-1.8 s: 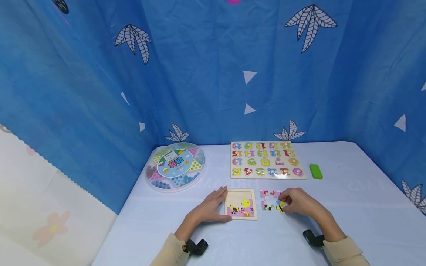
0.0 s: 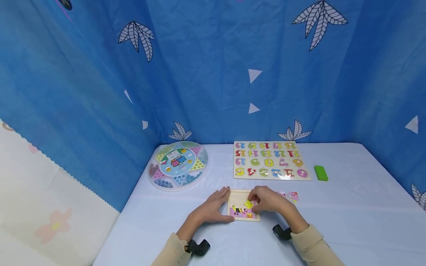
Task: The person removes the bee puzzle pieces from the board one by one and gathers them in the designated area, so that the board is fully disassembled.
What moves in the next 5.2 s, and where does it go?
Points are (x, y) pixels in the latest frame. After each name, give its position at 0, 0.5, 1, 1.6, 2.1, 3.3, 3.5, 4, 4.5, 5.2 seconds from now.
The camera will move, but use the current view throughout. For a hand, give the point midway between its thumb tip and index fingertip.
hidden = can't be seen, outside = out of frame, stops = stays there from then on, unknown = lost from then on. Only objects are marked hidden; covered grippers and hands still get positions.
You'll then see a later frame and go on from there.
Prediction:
puzzle piece with yellow bee head: (250, 205) (250, 204) (251, 203) (265, 203) (282, 205) (297, 209) stops
right hand: (250, 209) (250, 209) (251, 208) (266, 208) (284, 210) (298, 213) (297, 214) (287, 211) (262, 209) (235, 213)

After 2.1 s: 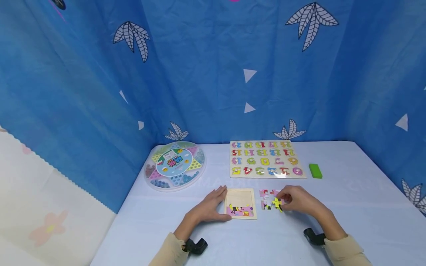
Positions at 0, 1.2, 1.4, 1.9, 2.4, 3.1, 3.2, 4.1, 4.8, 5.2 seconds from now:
puzzle piece with yellow bee head: (278, 202) (292, 206) stops
right hand: (280, 207) (293, 210) (293, 210) (283, 209) (259, 207) (232, 211) stops

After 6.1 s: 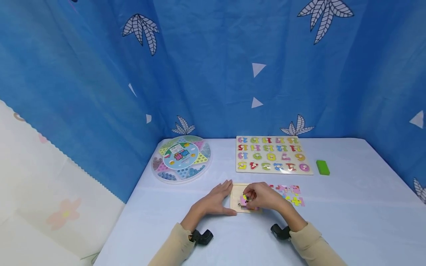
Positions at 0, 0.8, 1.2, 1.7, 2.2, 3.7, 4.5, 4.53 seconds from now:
pink corner puzzle piece with bee tail: (244, 201) (271, 205) (277, 213) stops
right hand: (246, 204) (272, 211) (278, 219) (274, 218) (274, 218) (244, 210) stops

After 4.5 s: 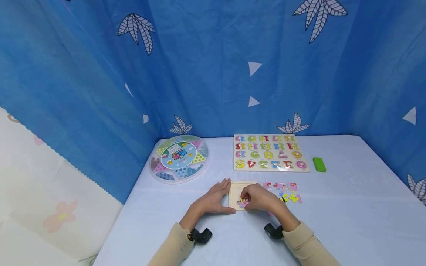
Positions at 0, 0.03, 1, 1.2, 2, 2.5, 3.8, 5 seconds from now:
pink edge puzzle piece with bee legs: (243, 202) (243, 203) (262, 203) (268, 204) (285, 210) stops
right hand: (243, 207) (243, 207) (262, 207) (268, 208) (285, 215) (285, 215) (257, 203) (252, 207)

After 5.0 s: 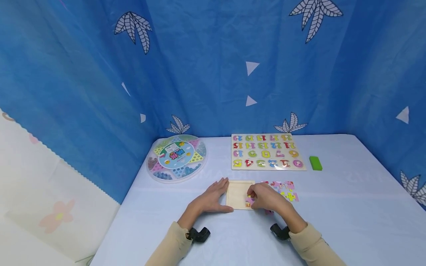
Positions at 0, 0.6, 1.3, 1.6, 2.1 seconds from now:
pink corner puzzle piece with orange honey pot: (250, 202) (250, 202) (260, 199) (272, 201) (293, 206)
right hand: (250, 205) (250, 206) (260, 203) (274, 204) (293, 209)

